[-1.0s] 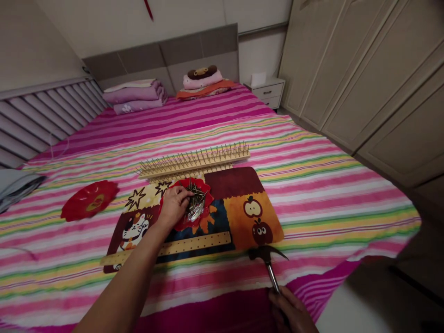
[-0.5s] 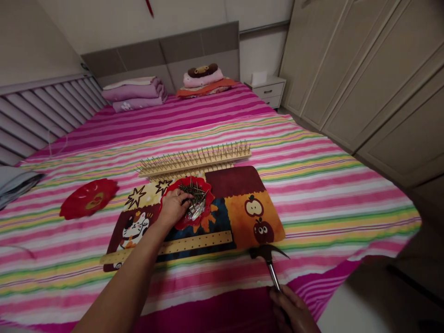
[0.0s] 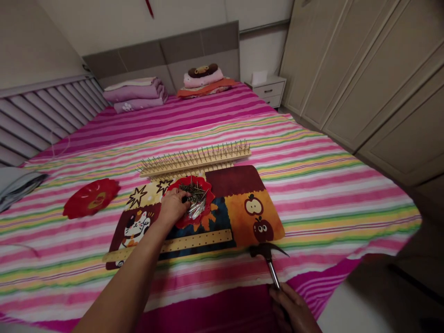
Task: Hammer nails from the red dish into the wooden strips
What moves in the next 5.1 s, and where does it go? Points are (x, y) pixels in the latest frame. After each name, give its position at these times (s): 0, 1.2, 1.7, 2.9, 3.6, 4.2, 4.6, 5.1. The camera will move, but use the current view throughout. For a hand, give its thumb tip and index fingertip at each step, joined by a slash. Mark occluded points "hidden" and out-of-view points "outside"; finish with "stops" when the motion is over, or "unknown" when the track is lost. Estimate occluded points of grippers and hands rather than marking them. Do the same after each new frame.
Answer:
claw hammer: (272, 272) (273, 271) (273, 270) (275, 273) (275, 286) (271, 273) (241, 255) (264, 266)
metal nail: hidden hidden hidden (190, 210) (222, 226) (227, 228) stops
left hand: (188, 201)/(189, 197) (193, 209)/(193, 213) (201, 195)/(202, 199) (194, 209)/(192, 212) (227, 228)/(224, 226) (226, 230)/(228, 229) stops
right hand: (267, 285)/(271, 294) (270, 285)/(271, 290) (269, 285)/(269, 289) (271, 286)/(273, 290) (272, 300)/(279, 313) (274, 289)/(265, 290) (251, 276)/(243, 244) (269, 287)/(265, 261)

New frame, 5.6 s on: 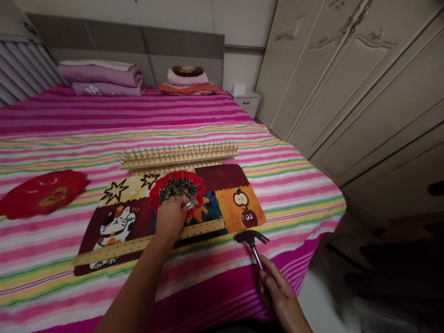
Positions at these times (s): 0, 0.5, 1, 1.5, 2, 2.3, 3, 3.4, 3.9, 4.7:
claw hammer: (257, 258) (255, 263) (254, 262) (254, 263) (252, 252) (232, 234) (257, 265) (255, 264) (249, 254) (238, 234)
metal nail: hidden (186, 200) (211, 216) (212, 218) (214, 219) (212, 220) hidden hidden hidden hidden
metal nail: hidden hidden hidden hidden hidden hidden hidden (187, 200) (205, 218) (207, 220)
left hand: (185, 206)/(187, 206) (187, 202)/(187, 203) (214, 219)/(211, 218) (212, 220)/(212, 220) (211, 222)/(213, 223) (211, 223)/(212, 225) (186, 205)/(187, 207) (189, 202)/(188, 202) (207, 219)/(205, 220) (206, 223)/(207, 225)
right hand: (261, 268)/(256, 254) (259, 272)/(253, 260) (258, 272)/(252, 258) (257, 272)/(252, 258) (258, 266)/(252, 247) (242, 247)/(232, 227) (260, 274)/(255, 261) (259, 271)/(254, 260) unknown

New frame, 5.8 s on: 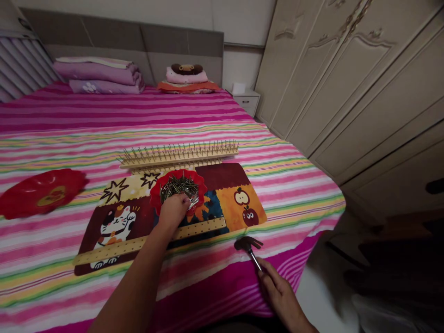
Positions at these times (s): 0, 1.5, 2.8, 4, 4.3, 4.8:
claw hammer: (255, 261) (255, 262) (240, 243) (253, 258) stops
metal nail: (188, 199) (200, 220) (202, 223) hidden hidden hidden
metal nail: hidden hidden hidden (183, 209) (188, 221) (193, 221)
left hand: (188, 202)/(189, 205) (202, 221)/(201, 219) (201, 224)/(202, 225) (185, 212)/(185, 208) (189, 224)/(188, 220) (194, 222)/(193, 219)
right hand: (259, 270)/(253, 258) (258, 270)/(252, 258) (247, 258)/(239, 240) (257, 268)/(251, 258) stops

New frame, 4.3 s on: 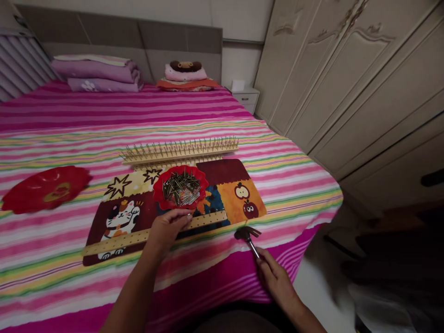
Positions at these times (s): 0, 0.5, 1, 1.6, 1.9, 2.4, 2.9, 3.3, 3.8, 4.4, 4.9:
claw hammer: (253, 250) (253, 250) (253, 249) (215, 229) (249, 247) (251, 252) (252, 252) (251, 252) (251, 252) (236, 239) (217, 234)
metal nail: hidden hidden hidden hidden hidden hidden (181, 194) (183, 214) (188, 215) stops
left hand: (192, 216)/(191, 213) (197, 214)/(195, 213) (197, 216)/(198, 215) (196, 218)/(198, 222) (193, 216)/(195, 213) (186, 200)/(186, 202) (185, 196)/(183, 198) (185, 216)/(184, 213) (190, 216)/(187, 216) (189, 220)/(190, 219) (189, 221)/(191, 220)
right hand: (258, 258)/(251, 250) (257, 258)/(252, 250) (258, 258)/(252, 248) (223, 237)/(213, 224) (256, 260)/(248, 244) (257, 260)/(250, 252) (256, 259)/(250, 251) (255, 260)/(250, 252) (256, 261)/(250, 253) (244, 252)/(235, 237) (225, 245)/(215, 233)

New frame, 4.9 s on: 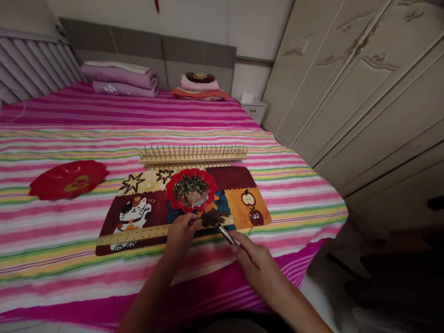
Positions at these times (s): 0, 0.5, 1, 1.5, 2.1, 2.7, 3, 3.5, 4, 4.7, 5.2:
claw hammer: (226, 235) (256, 259) (255, 258) (254, 259) (255, 259) (207, 224) (229, 248) (253, 265) stops
metal nail: hidden hidden (196, 196) (189, 219) (192, 219) (192, 222) (193, 222) hidden hidden hidden hidden
metal nail: hidden hidden hidden hidden hidden hidden hidden hidden (185, 195) (183, 220) (185, 221)
left hand: (198, 221)/(199, 222) (195, 202)/(196, 203) (197, 199)/(195, 202) (191, 220)/(186, 220) (192, 222)/(191, 222) (191, 223)/(190, 226) (191, 224)/(192, 224) (196, 197)/(197, 198) (185, 200)/(185, 200) (184, 221)/(182, 221) (185, 222)/(185, 222)
right hand: (235, 246)/(225, 235) (261, 267)/(254, 261) (260, 266)/(253, 260) (259, 268)/(253, 262) (259, 269)/(253, 260) (215, 233)/(205, 221) (238, 258)/(226, 246) (258, 270)/(250, 265) (259, 270)/(249, 264) (258, 271)/(250, 265) (257, 273)/(250, 266)

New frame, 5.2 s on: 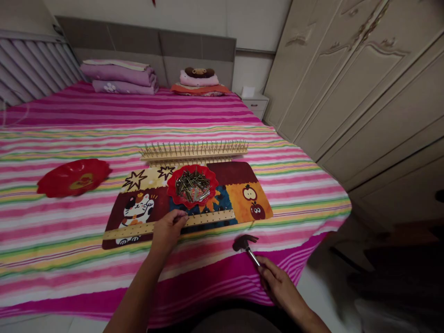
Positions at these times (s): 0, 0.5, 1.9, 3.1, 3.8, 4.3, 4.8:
claw hammer: (253, 258) (210, 219) (256, 254) (251, 254) (202, 228) (254, 258) (253, 258)
metal nail: hidden hidden (192, 191) (180, 218) (180, 218) hidden hidden
left hand: (187, 216)/(187, 216) (187, 218)/(188, 219) (193, 194)/(192, 193) (179, 218)/(180, 219) (179, 220)/(181, 222) (190, 198)/(191, 199) (196, 196)/(195, 200)
right hand: (258, 265)/(251, 258) (217, 228)/(208, 217) (261, 258)/(253, 254) (255, 264)/(249, 255) (212, 236)/(201, 227) (260, 263)/(252, 261) (259, 262)/(250, 258)

